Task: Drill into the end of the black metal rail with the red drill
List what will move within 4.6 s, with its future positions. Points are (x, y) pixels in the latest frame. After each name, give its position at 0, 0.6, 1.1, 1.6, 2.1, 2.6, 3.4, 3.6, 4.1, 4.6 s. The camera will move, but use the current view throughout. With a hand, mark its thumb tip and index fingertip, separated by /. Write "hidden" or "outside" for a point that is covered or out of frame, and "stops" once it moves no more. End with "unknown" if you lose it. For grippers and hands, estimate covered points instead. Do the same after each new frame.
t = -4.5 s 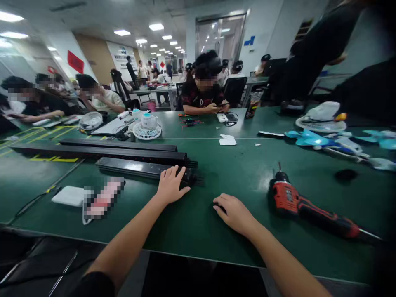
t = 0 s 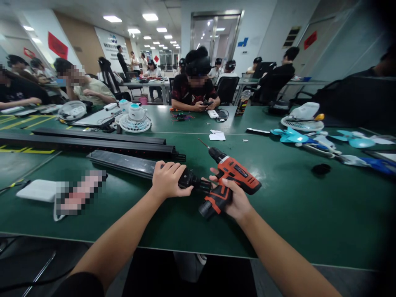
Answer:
short black metal rail: (144, 168) (145, 167) (147, 167) (147, 167) (146, 167) (148, 166) (147, 167) (145, 167) (135, 164) (133, 163)
red cordless drill: (234, 176) (231, 176) (235, 177) (236, 178) (236, 175) (233, 175) (234, 175) (234, 175) (249, 193) (249, 197)
left hand: (190, 184)/(186, 169) (186, 192)/(179, 195) (180, 177)/(181, 179) (172, 168)/(181, 168) (174, 167)/(183, 168) (177, 174)/(183, 173) (177, 171)/(179, 171) (177, 171)/(177, 172) (166, 165)/(168, 169) (163, 164)/(168, 165)
right hand: (219, 179)/(214, 165) (217, 181)/(211, 166) (222, 178)/(216, 162) (223, 178)/(219, 163) (224, 177)/(221, 164) (220, 180)/(218, 168) (222, 178)/(218, 165) (222, 178)/(219, 165) (248, 204)/(231, 198) (256, 208)/(232, 212)

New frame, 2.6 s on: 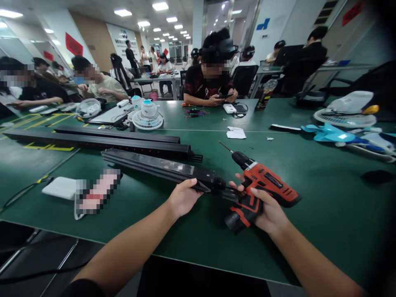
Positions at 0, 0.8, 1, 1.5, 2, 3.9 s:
short black metal rail: (164, 168) (163, 169) (161, 169) (151, 166) stops
red cordless drill: (265, 184) (267, 184) (268, 184) (299, 213) (298, 219) (296, 221)
left hand: (197, 179)/(202, 177) (196, 175)/(197, 174) (196, 175)/(195, 175) (183, 168)/(185, 171) (180, 166)/(185, 167) (174, 166)/(184, 165)
right hand: (247, 187)/(241, 172) (250, 185)/(242, 169) (250, 185)/(243, 169) (293, 225)/(263, 212) (305, 231)/(266, 229) (300, 230)/(268, 232)

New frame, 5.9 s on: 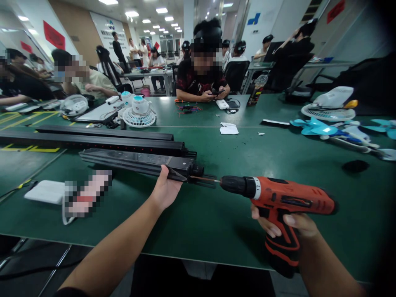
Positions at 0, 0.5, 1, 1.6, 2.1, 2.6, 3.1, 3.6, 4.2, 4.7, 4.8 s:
red cordless drill: (283, 202) (284, 203) (281, 200) (279, 198) (276, 201) (279, 202) (300, 199) (280, 168) (267, 180) (279, 184) (284, 186)
left hand: (163, 161)/(180, 157) (166, 161)/(181, 156) (166, 160)/(179, 153) (166, 160)/(180, 155) (165, 159)/(180, 155) (169, 160)/(179, 158) (159, 160)/(169, 162) (148, 159)/(169, 154) (170, 167)/(168, 164) stops
right hand: (284, 217)/(254, 213) (289, 217)/(255, 206) (269, 207)/(254, 205) (268, 204)/(255, 204) (279, 217)/(249, 205) (288, 222)/(251, 209) (317, 210)/(266, 202) (288, 173)/(252, 181) (269, 184)/(243, 191) (277, 193)/(250, 193) (271, 196)/(250, 189)

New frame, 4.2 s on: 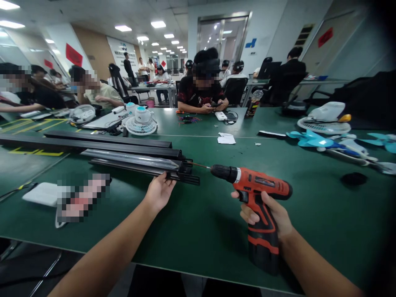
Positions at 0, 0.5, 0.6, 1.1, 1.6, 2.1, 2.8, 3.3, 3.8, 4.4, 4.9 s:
red cordless drill: (258, 187) (267, 191) (271, 193) (270, 194) (268, 194) (269, 194) (270, 195) (269, 194) (272, 198) (279, 199) (271, 193)
left hand: (167, 173)/(164, 170) (168, 174)/(166, 170) (168, 173)/(166, 169) (167, 174)/(165, 169) (171, 174)/(168, 173) (173, 174)/(171, 172) (174, 174)/(174, 172) (175, 173)/(176, 171) (175, 173)/(174, 172) (178, 171)/(176, 170) (176, 170)/(174, 169)
right hand: (259, 191)/(236, 198) (265, 199)/(241, 200) (259, 202)/(240, 195) (253, 207)/(237, 197) (259, 207)/(241, 201) (259, 205)/(243, 196) (260, 207)/(243, 194) (260, 208)/(245, 195) (263, 219)/(246, 197) (266, 216)/(248, 201) (255, 205)/(244, 194)

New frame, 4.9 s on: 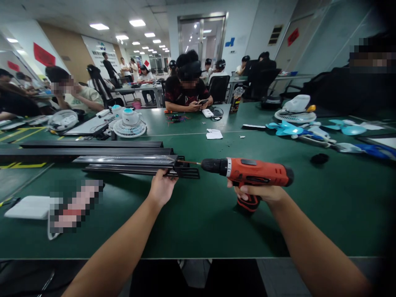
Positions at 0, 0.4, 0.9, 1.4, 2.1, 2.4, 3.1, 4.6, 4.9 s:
right hand: (239, 190)/(230, 182) (239, 195)/(229, 177) (245, 197)/(231, 176) (241, 193)/(232, 175) (240, 192)/(230, 183) (241, 194)/(231, 180) (241, 194)/(230, 183) (245, 197)/(233, 188) (245, 197)/(233, 188)

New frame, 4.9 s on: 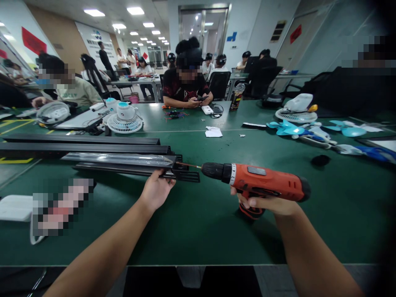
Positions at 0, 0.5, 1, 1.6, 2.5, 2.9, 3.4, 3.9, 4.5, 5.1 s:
right hand: (247, 203)/(234, 192) (246, 203)/(233, 192) (247, 204)/(234, 191) (246, 203)/(232, 190) (245, 202)/(230, 187) (245, 202)/(243, 203) (243, 203)/(228, 186) (243, 202)/(234, 195) (244, 202)/(228, 187) (244, 202)/(232, 190)

